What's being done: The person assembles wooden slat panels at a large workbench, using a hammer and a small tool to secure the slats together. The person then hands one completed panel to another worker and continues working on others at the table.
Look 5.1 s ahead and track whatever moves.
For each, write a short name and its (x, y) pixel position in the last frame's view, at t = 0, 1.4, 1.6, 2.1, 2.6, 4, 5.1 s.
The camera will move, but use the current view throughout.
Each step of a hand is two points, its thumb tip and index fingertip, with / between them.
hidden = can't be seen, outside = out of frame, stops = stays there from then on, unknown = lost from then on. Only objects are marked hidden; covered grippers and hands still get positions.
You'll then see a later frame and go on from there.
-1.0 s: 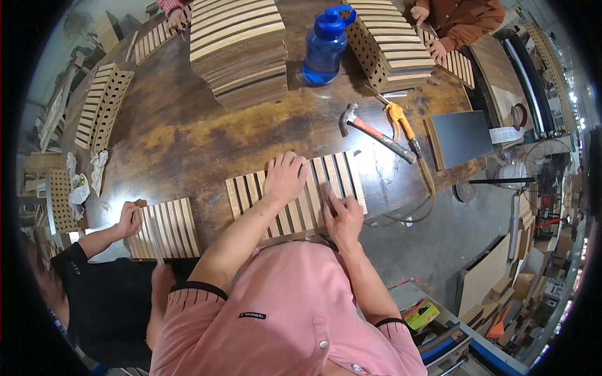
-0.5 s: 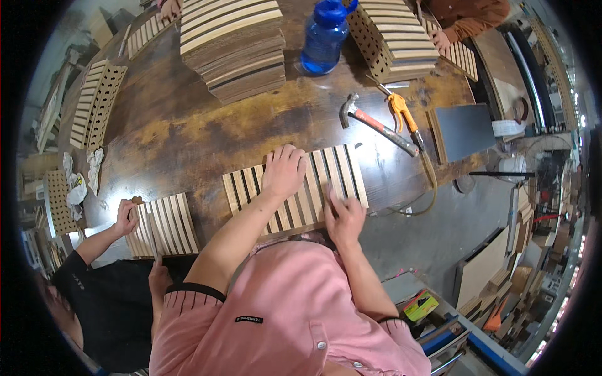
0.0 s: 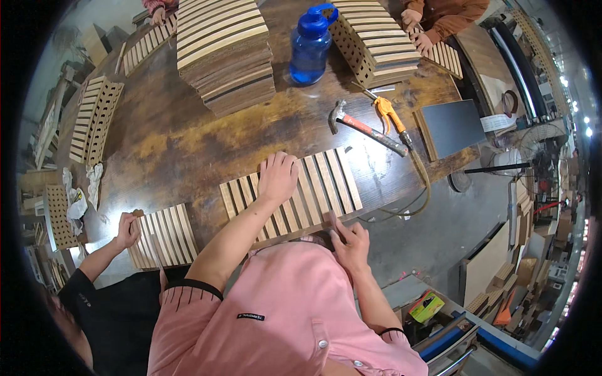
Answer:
small flat brown sanding block: (332, 222) (327, 199) (313, 153) (313, 148) (315, 149) (336, 196) (327, 174)
right hand: (335, 230)/(337, 218) (328, 201)/(329, 192) (319, 159)/(322, 153) (319, 156)/(322, 151) (321, 157)/(325, 152) (335, 205)/(340, 192) (328, 181)/(329, 170)

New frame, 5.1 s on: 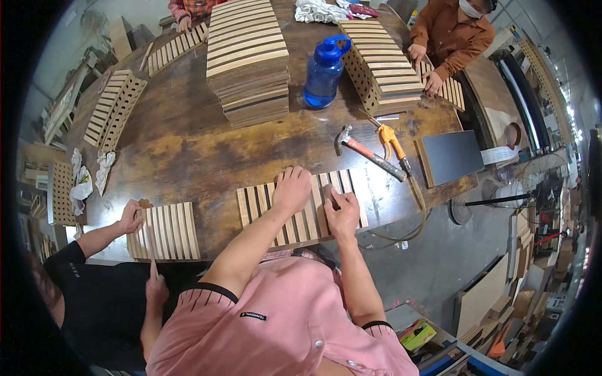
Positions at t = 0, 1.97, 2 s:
small flat brown sanding block: (329, 195) (321, 220) (319, 214)
left hand: (307, 183)/(307, 178) (292, 186)/(291, 178) (293, 186)/(293, 178)
right hand: (329, 201)/(331, 190) (319, 219)/(319, 207) (319, 219)/(319, 207)

